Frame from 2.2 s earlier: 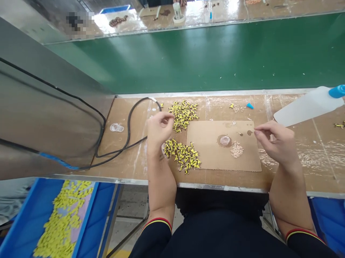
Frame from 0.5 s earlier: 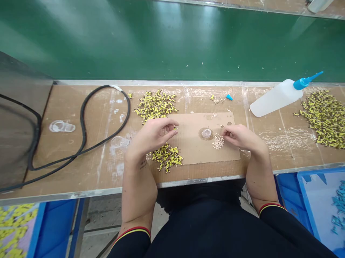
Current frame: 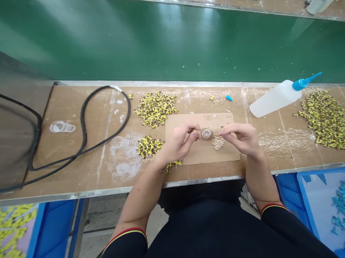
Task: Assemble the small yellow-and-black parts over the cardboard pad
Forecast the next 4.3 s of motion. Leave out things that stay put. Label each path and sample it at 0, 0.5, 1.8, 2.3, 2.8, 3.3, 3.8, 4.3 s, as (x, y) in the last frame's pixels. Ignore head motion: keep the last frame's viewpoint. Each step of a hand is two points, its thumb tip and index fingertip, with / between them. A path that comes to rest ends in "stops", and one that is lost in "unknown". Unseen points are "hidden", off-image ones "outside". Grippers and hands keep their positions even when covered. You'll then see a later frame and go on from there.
small yellow-and-black part: (197, 134) (206, 140) (203, 144) (202, 142) (194, 127) (187, 119) stops
tiny beige piece: (217, 135) (213, 140) (211, 141) (212, 141) (213, 133) stops
left hand: (198, 134)/(199, 135) (215, 142)/(213, 144) (208, 141)/(211, 145) (212, 142)/(211, 147) (195, 126)/(200, 123) (191, 120)/(187, 116) (193, 121)/(190, 118) (193, 122)/(191, 119)
right hand: (222, 136)/(220, 138) (214, 143)/(216, 145) (210, 142)/(212, 141) (211, 143)/(213, 146) (215, 132)/(215, 136) (214, 132)/(214, 135) stops

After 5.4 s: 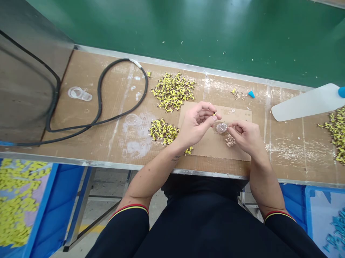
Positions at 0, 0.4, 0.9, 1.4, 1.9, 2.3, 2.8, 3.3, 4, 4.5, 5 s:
small yellow-and-black part: (215, 114) (214, 114) (220, 121) (229, 131) (229, 133) (231, 134) (231, 134) stops
tiny beige piece: (227, 127) (227, 127) (233, 129) (236, 132) (237, 133) (234, 134) hidden hidden hidden hidden hidden
left hand: (221, 117)/(215, 114) (221, 117)/(214, 114) (227, 124)/(220, 120) (233, 135)/(223, 132) (234, 138)/(228, 133) (233, 135)/(231, 133) (234, 137)/(229, 137) (233, 137)/(230, 138) (228, 138)/(231, 142) (231, 138)/(228, 137) (233, 141)/(226, 141)
right hand: (228, 128)/(228, 131) (228, 128)/(228, 131) (234, 131)/(234, 132) (235, 131)/(236, 135) (236, 135)/(239, 139) (234, 136)/(235, 139) (232, 135)/(233, 138) (232, 136)/(233, 139) (231, 138)/(234, 141) (229, 139)/(234, 134) (233, 138)/(236, 131)

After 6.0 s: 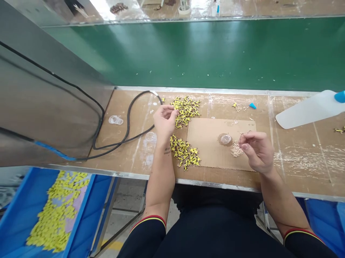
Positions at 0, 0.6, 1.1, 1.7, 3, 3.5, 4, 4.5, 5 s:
small yellow-and-black part: hidden hidden hidden hidden hidden hidden (195, 135) (211, 134) hidden
tiny beige piece: hidden hidden hidden hidden hidden hidden hidden (239, 136) (229, 151)
left hand: (177, 111)/(173, 110) (178, 116)/(180, 114) (181, 119)/(182, 120) (186, 145)/(189, 142) (191, 143)/(190, 144) (191, 139)/(192, 140) (195, 139)/(197, 140) (213, 135)/(213, 141) (229, 153)/(230, 155)
right hand: (241, 146)/(243, 137) (240, 144)/(238, 143) (243, 139)/(240, 141) (238, 143)/(236, 144) (244, 141)/(241, 143) (241, 132)/(238, 134) (237, 140)/(233, 142) (241, 136)/(239, 140) (229, 153)/(233, 151)

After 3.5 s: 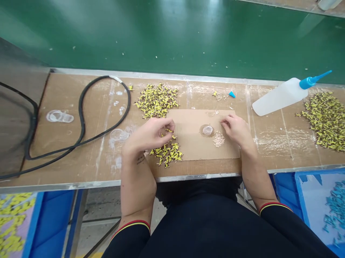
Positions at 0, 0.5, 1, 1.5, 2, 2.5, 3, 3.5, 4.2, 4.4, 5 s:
small yellow-and-black part: hidden (174, 129) (191, 127) hidden hidden hidden (197, 122) (194, 123) (195, 124) (194, 126) (199, 141)
tiny beige piece: hidden hidden (220, 127) (211, 143) (210, 139) (210, 137) (212, 129) (212, 128) (212, 128) (212, 129) (217, 127)
left hand: (170, 134)/(170, 134) (174, 133)/(176, 134) (193, 128)/(194, 133) (210, 145)/(212, 147) (211, 141)/(210, 142) (209, 139)/(209, 140) (197, 125)/(201, 116) (196, 125)/(202, 123) (198, 126)/(201, 126) (199, 127)/(201, 127) (196, 125)/(200, 128)
right hand: (222, 123)/(220, 125) (218, 131)/(215, 133) (222, 127)/(220, 130) (210, 145)/(215, 142) (210, 140)/(213, 140) (212, 139)/(210, 142) (214, 129)/(212, 131) (214, 129)/(213, 131) (215, 129)/(214, 132) (215, 129)/(213, 131) (220, 128)/(217, 132)

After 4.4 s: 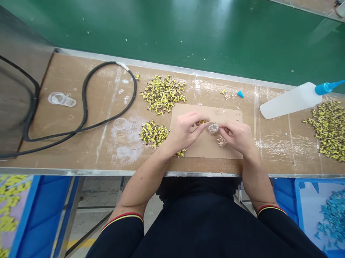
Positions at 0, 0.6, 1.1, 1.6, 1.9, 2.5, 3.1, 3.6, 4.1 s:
small yellow-and-black part: (202, 123) (205, 139) (206, 139) (202, 130) (216, 131) (219, 134) (218, 134) (219, 136) (219, 138)
tiny beige piece: (218, 128) (224, 126) (227, 125) (228, 127) (225, 132) (221, 135) hidden hidden hidden
left hand: (207, 124)/(208, 124) (204, 122)/(207, 125) (206, 141)/(201, 140) (199, 132)/(202, 133) (214, 132)/(215, 133) (217, 137)/(217, 128) (215, 137)/(218, 127) (216, 137)/(219, 130) (217, 139)/(221, 136)
right hand: (221, 128)/(218, 130) (227, 127)/(223, 130) (230, 127)/(227, 129) (230, 128)/(229, 130) (226, 134)/(225, 135) (222, 137)/(221, 139) (221, 137)/(221, 139) (220, 137)/(221, 140) (220, 140)/(222, 143)

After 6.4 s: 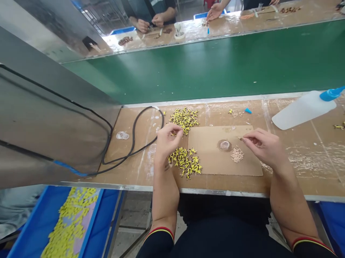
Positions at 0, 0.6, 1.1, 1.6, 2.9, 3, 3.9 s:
small yellow-and-black part: hidden hidden hidden (195, 138) (213, 149) (212, 149) (213, 142)
left hand: (181, 131)/(183, 132) (194, 150)/(196, 152) (197, 146)/(199, 148) (197, 140)/(198, 142) (220, 148)/(223, 150) (220, 147)/(222, 149) (222, 142)/(220, 141)
right hand: (244, 139)/(242, 141) (238, 144)/(234, 145) (240, 143)/(238, 147) (244, 137)/(243, 139) (220, 149)/(221, 144) (218, 150)/(218, 146) (234, 141)/(230, 142)

